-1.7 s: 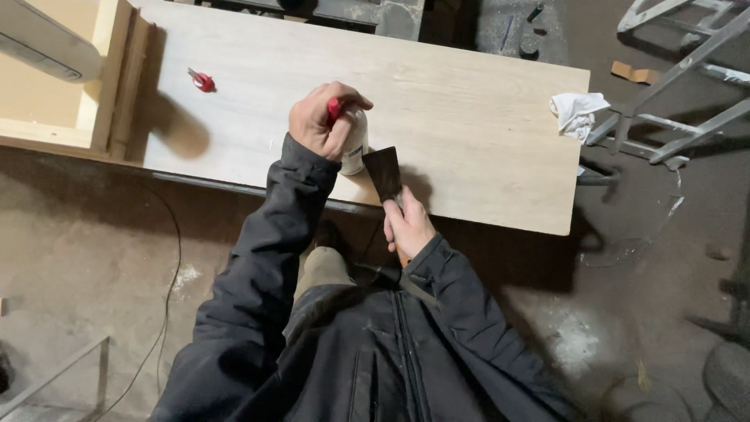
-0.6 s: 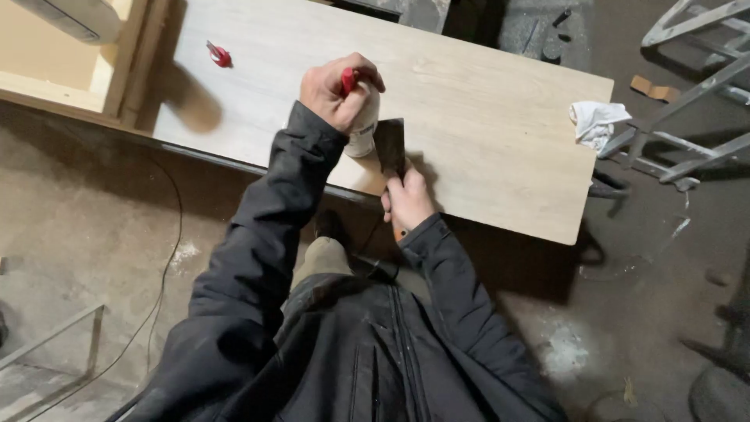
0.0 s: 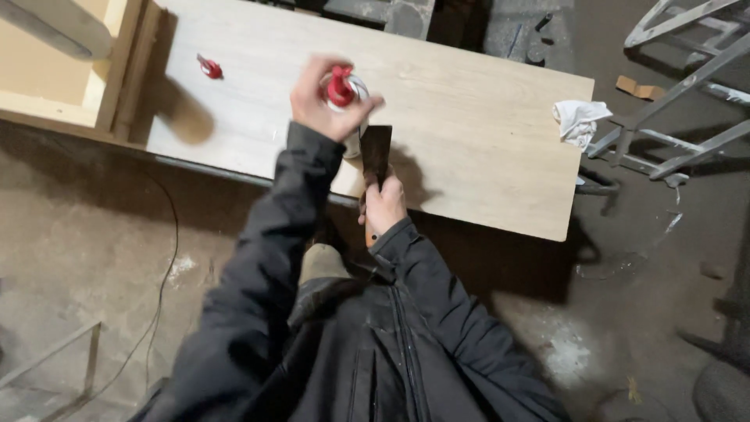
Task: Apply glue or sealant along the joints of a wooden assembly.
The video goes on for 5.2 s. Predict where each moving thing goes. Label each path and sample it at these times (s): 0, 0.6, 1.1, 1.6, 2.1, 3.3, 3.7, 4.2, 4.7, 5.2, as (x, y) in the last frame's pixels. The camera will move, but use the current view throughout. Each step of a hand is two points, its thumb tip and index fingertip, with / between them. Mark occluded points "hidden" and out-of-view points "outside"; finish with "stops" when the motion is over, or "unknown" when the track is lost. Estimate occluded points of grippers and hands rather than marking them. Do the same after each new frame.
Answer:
white glue bottle with red nozzle: (347, 113) (353, 119) (354, 110) (356, 121) (369, 124) (380, 131) (377, 140) (403, 137) (371, 129) (395, 130)
metal putty knife: (374, 179) (370, 181) (389, 162) (394, 170) (414, 180) (416, 170) (415, 173) (419, 175) (424, 178) (427, 171)
left hand: (369, 89)/(355, 69) (364, 89)/(358, 72) (367, 86)/(363, 72) (368, 91)/(369, 80) (387, 108)/(394, 96) (397, 113)/(403, 102) (396, 122)/(403, 111) (410, 136)/(416, 124) (384, 102)/(390, 96) (415, 107)/(420, 103)
right hand: (369, 170)/(366, 169) (367, 169)/(367, 173) (384, 167)/(383, 172) (386, 174)/(384, 172) (409, 185)/(408, 179) (413, 172)/(420, 181) (412, 176)/(417, 187) (350, 254)/(352, 246) (420, 186)/(432, 193) (427, 175)/(431, 185)

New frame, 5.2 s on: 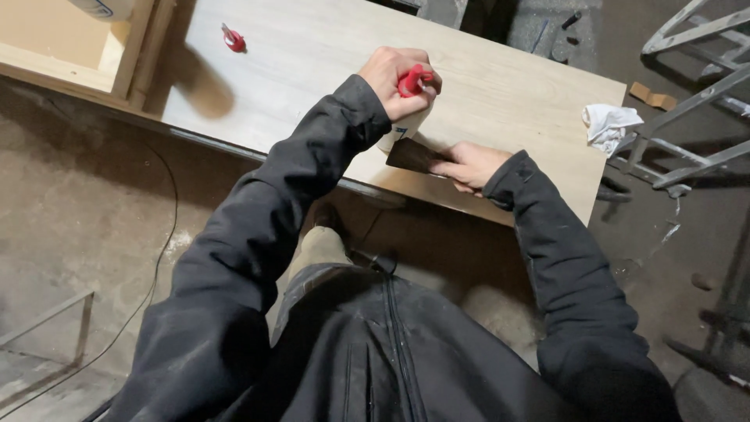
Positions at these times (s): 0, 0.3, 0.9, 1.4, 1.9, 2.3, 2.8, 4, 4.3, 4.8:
metal putty knife: (431, 162) (430, 159) (431, 159) (426, 161) (426, 160) (424, 165) (416, 160) (448, 189) (435, 182) (421, 184)
left hand: (428, 94)/(433, 90) (429, 90)/(434, 88) (431, 104)/(435, 102) (428, 104)/(433, 102) (426, 119)/(433, 111) (425, 117)/(429, 110) (423, 102)/(423, 99) (424, 100)/(422, 91) stops
right hand: (431, 166)/(434, 177) (431, 166)/(427, 173) (434, 164)/(425, 167) (424, 164)/(423, 171) (426, 165)/(432, 171) (421, 168)/(429, 174) (415, 164)/(417, 173) (442, 189)/(436, 204) (432, 181)/(430, 198) (414, 178)/(415, 201)

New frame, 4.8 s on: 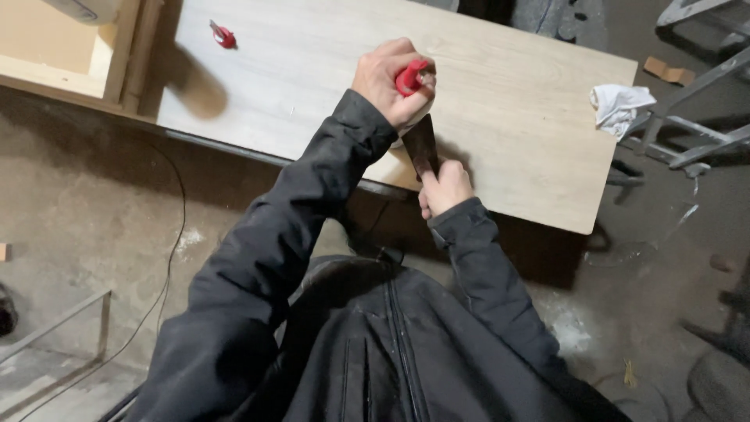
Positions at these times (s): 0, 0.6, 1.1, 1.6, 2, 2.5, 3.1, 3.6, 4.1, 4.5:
white glue bottle with red nozzle: (405, 108) (406, 101) (403, 94) (398, 98) (399, 97) (415, 126) (424, 133) (427, 134) (424, 133) (423, 125)
metal putty knife: (427, 166) (418, 170) (425, 159) (426, 160) (425, 151) (428, 199) (440, 202) (432, 205) (435, 213) (429, 202)
left hand: (427, 79)/(425, 69) (430, 71)/(427, 62) (426, 65)/(425, 57) (421, 70)/(421, 61) (422, 78)/(425, 69) (421, 103)/(433, 98) (443, 129)/(452, 126) (448, 126)/(453, 117) (448, 114)/(446, 108) (444, 94)/(444, 90)
right hand: (419, 160)/(422, 184) (419, 167)/(409, 173) (418, 165)/(417, 172) (420, 165)/(427, 175) (425, 158)/(421, 168) (426, 204)/(431, 219) (448, 206)/(448, 224) (435, 209)/(429, 224) (434, 215)/(422, 224) (424, 201)/(413, 211)

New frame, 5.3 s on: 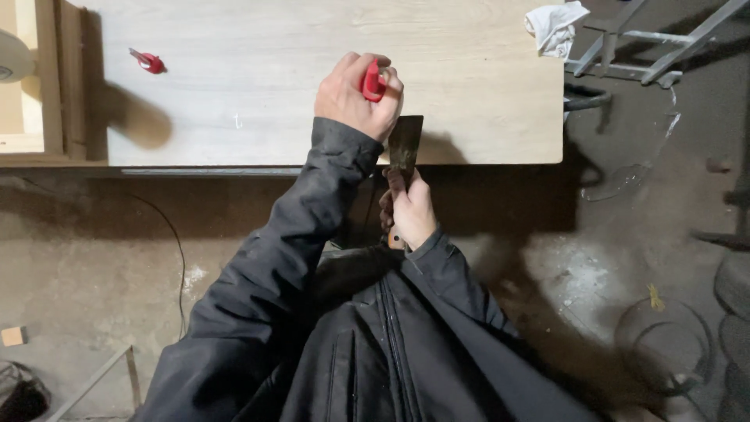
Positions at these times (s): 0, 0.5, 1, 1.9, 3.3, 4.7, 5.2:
white glue bottle with red nozzle: (379, 111) (383, 111) (381, 104) (396, 107) (403, 107) (402, 93) (419, 101)
metal putty knife: (401, 172) (392, 172) (394, 166) (405, 166) (413, 163) (417, 155) (420, 160)
left hand: (391, 72)/(383, 70) (400, 77)/(392, 72) (403, 83)/(402, 79) (413, 100)/(411, 93) (418, 84)/(410, 77) (428, 78)/(424, 69) (438, 77)/(432, 71)
right hand: (392, 171)/(387, 174) (385, 172)/(377, 175) (390, 166)/(381, 174) (403, 168)/(394, 181) (408, 161)/(399, 174) (414, 162)/(410, 180) (414, 150)/(405, 162)

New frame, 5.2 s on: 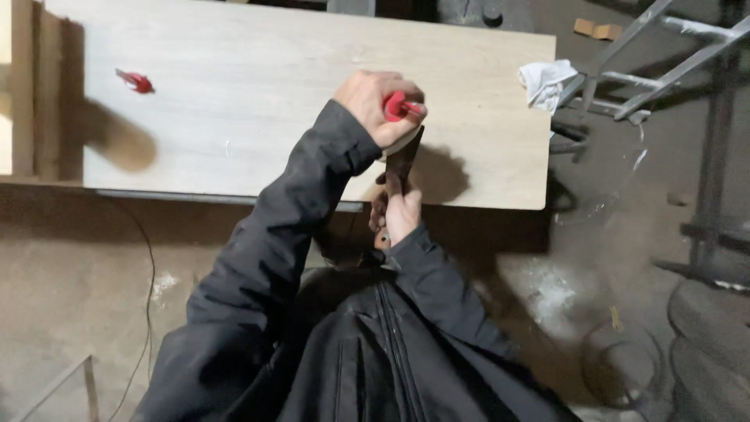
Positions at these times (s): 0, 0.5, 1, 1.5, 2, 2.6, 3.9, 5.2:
white glue bottle with red nozzle: (397, 128) (384, 131) (337, 100) (325, 118) (363, 148) (372, 112) (329, 99) (345, 115)
metal putty knife: (394, 183) (422, 177) (436, 170) (415, 139) (415, 139) (415, 139) (411, 125) (359, 180)
left hand: (417, 108)/(411, 99) (401, 127)/(406, 119) (336, 66)/(352, 64) (328, 65)/(342, 65) (361, 88)/(361, 96) (414, 104)/(357, 57) (360, 88)/(329, 41) (363, 112)/(331, 69)
right hand: (388, 171)/(378, 181) (417, 183)/(411, 196) (430, 178)/(431, 180) (362, 179)/(396, 103) (367, 213)/(382, 172) (344, 163)/(382, 128) (410, 150)/(425, 115) (352, 169)/(347, 173)

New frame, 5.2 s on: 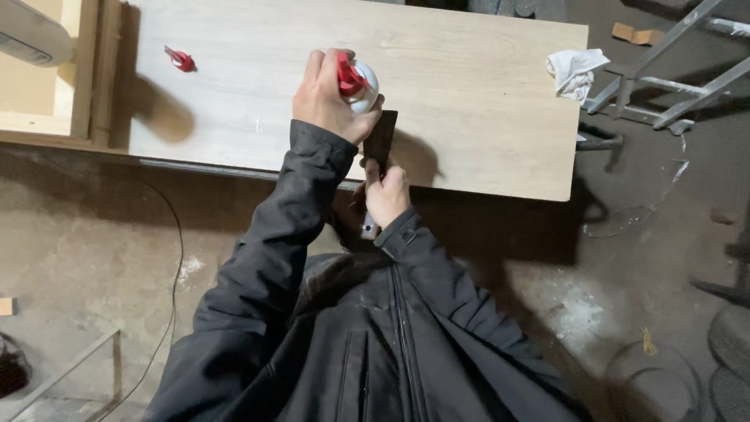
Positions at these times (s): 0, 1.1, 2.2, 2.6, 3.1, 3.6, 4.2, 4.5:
white glue bottle with red nozzle: (361, 103) (360, 130) (358, 122) (360, 103) (358, 92) (362, 78) (358, 87) (357, 86)
metal putty knife: (375, 168) (416, 188) (431, 173) (395, 186) (405, 167) (379, 187) (385, 163) (367, 162)
left hand: (378, 100)/(347, 57) (377, 136)/(357, 96) (363, 140)/(366, 90) (398, 117)/(345, 62) (363, 104)/(325, 55) (391, 91)/(318, 43) (377, 93)/(332, 42) (373, 91)/(337, 44)
right hand: (368, 159)/(364, 164) (414, 184)/(405, 193) (428, 174)/(419, 182) (388, 185)/(383, 190) (396, 168)/(390, 171) (375, 179)/(383, 181) (378, 157)/(371, 163) (362, 155)/(361, 152)

